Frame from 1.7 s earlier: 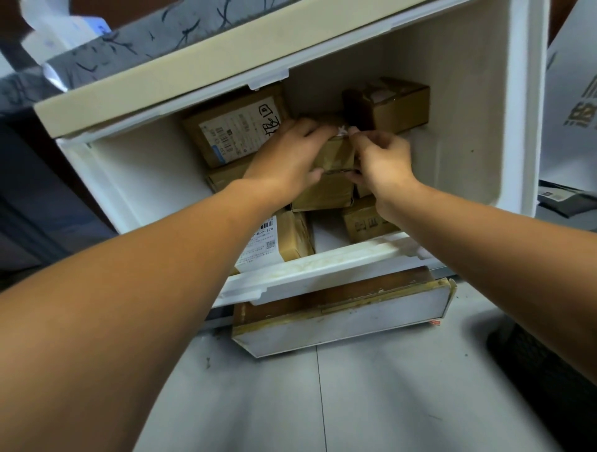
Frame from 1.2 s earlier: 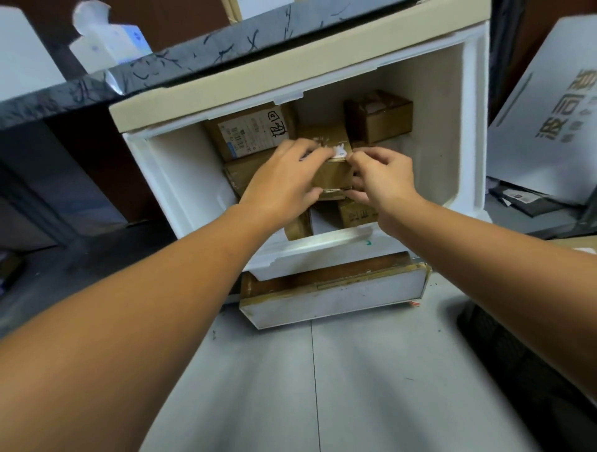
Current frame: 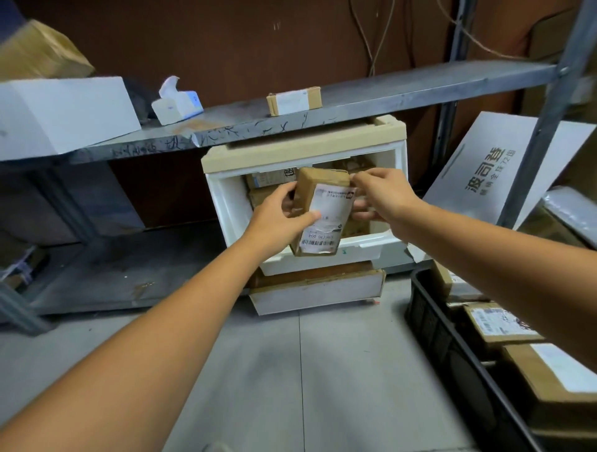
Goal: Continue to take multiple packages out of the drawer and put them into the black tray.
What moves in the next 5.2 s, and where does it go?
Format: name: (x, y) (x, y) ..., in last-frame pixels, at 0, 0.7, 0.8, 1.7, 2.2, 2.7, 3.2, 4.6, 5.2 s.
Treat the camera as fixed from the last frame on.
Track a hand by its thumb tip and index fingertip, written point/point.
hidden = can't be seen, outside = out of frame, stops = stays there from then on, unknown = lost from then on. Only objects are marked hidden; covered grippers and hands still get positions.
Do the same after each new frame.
small flat cardboard box with white label: (323, 212) (314, 219) (319, 218) (321, 221) (318, 224) (330, 230) (349, 211) (493, 306) (491, 318)
left hand: (317, 214)/(301, 181) (293, 203)/(286, 207) (291, 201)/(292, 212) (292, 214)/(287, 209) (282, 197)/(288, 214) (300, 209)/(300, 207) (322, 206)/(315, 200) (483, 296)/(464, 284) (483, 309)/(463, 297)
right hand: (354, 177)/(348, 179) (342, 252)/(331, 200) (339, 246)/(333, 197) (360, 207)/(365, 191) (334, 248)/(339, 210) (347, 214)/(343, 232) (384, 215)/(398, 208) (536, 302)/(545, 291) (530, 309)/(534, 300)

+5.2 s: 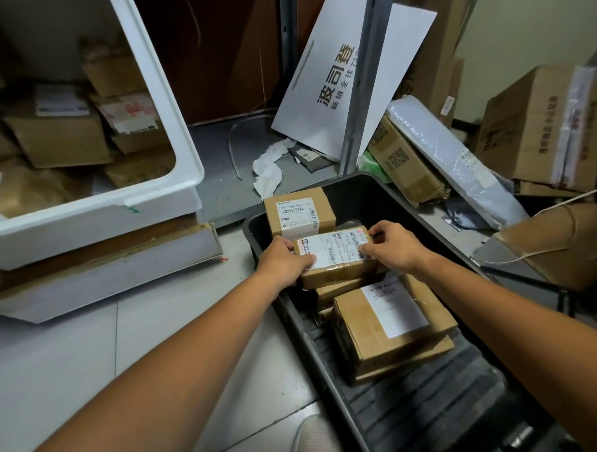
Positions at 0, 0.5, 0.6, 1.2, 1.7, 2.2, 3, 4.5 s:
small flat cardboard box with white label: (336, 254) (325, 264) stops
larger taped cardboard box with white label: (58, 129) (58, 129) (58, 129) (58, 129) (58, 129) (58, 129) (59, 126) (7, 142)
left hand: (314, 257)/(296, 245) (228, 206)/(223, 194) (185, 199)/(183, 187) outside outside (36, 159)/(22, 112) (39, 159)/(50, 97) outside
right hand: (360, 249)/(366, 235) (305, 187)/(318, 172) (267, 178)/(283, 159) (39, 194)/(61, 182) (64, 161)/(80, 159) (77, 132)/(86, 133) (82, 112)/(96, 120) (25, 109)/(40, 124)

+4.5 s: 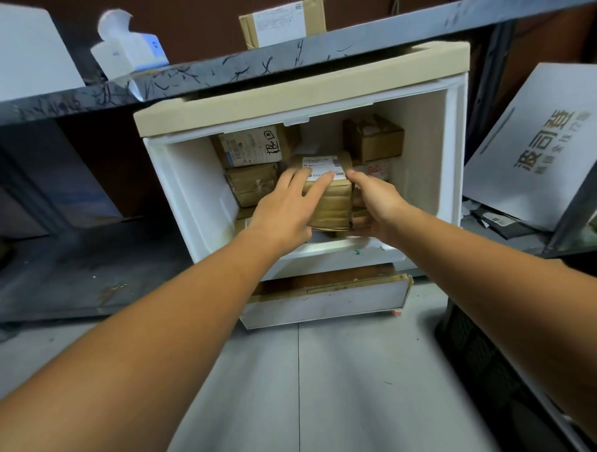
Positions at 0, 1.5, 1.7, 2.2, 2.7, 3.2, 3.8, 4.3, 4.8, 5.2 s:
larger taped cardboard box with white label: (324, 193) (321, 240) (310, 244) (302, 215) (301, 199) (331, 201) (321, 259) (312, 237) (352, 225) (379, 243)
left hand: (306, 224)/(327, 167) (301, 240)/(258, 128) (277, 185)/(230, 146) (216, 153)/(229, 197) (199, 174)/(235, 223) (232, 197)/(238, 215) (238, 171)/(253, 229) (205, 168)/(241, 246) (272, 155)/(289, 180) (297, 164)/(303, 216)
right hand: (346, 171)/(342, 181) (405, 148)/(374, 199) (390, 193)/(384, 164) (423, 299)/(382, 151) (359, 285)/(381, 140) (419, 127)/(409, 144) (408, 225)/(383, 138) (382, 313)/(375, 161) (428, 193)/(405, 233) (460, 336)/(460, 139)

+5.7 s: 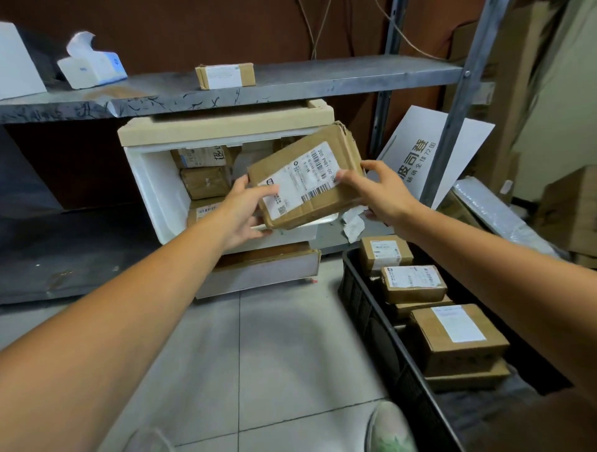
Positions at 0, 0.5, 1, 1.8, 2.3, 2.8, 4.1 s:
larger taped cardboard box with white label: (306, 177) (352, 201) (426, 247) (464, 296) (497, 311) (515, 372) (482, 403)
left hand: (278, 190)/(264, 179) (330, 195)/(307, 182) (405, 239)/(385, 226) (447, 285)/(422, 268) (481, 302)/(452, 281) (495, 367)/(459, 342) (475, 407)/(454, 370)
right hand: (339, 172)/(353, 165) (382, 198)/(398, 182) (460, 245)/(475, 231) (500, 289)/(507, 280) (541, 310)/(551, 299) (564, 374)/(571, 357) (518, 404)/(516, 370)

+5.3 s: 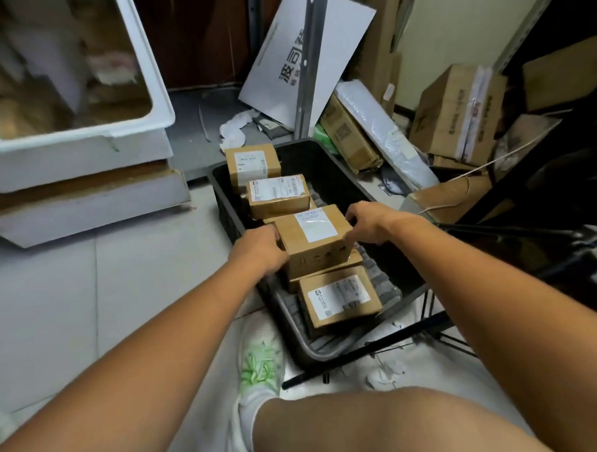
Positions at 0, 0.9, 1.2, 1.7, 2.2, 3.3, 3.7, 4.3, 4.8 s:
left hand: (290, 252)/(281, 239) (15, 129)/(7, 118) outside outside outside (1, 133)/outside outside outside outside
right hand: (343, 238)/(345, 219) (102, 122)/(117, 108) (71, 112)/(86, 102) (33, 109)/(41, 101) (8, 108)/(20, 97) outside outside outside outside

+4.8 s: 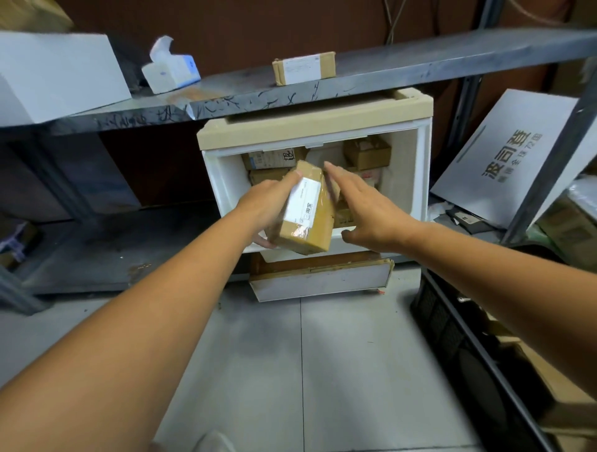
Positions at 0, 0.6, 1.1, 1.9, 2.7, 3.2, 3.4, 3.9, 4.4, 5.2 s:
small cardboard box with wraparound barcode label: (304, 209) (326, 199) (318, 197) (327, 184) (332, 191) (322, 197) (336, 188) (335, 188) (344, 188) (498, 197)
left hand: (300, 170)/(293, 191) (300, 168)/(303, 187) (299, 180)/(288, 181) (278, 179)/(285, 196) (303, 172)/(299, 181) (302, 169)/(303, 191) (295, 181)/(288, 185) (326, 224)/(301, 170) (308, 179)/(297, 173) (446, 195)/(424, 172)
right hand: (342, 237)/(325, 164) (333, 214)/(343, 185) (355, 182)/(352, 175) (332, 187)/(357, 161) (369, 174)/(358, 189) (333, 229)/(338, 171) (339, 189)/(374, 139) (360, 168)/(363, 180) (361, 185)/(363, 172) (494, 188)/(507, 173)

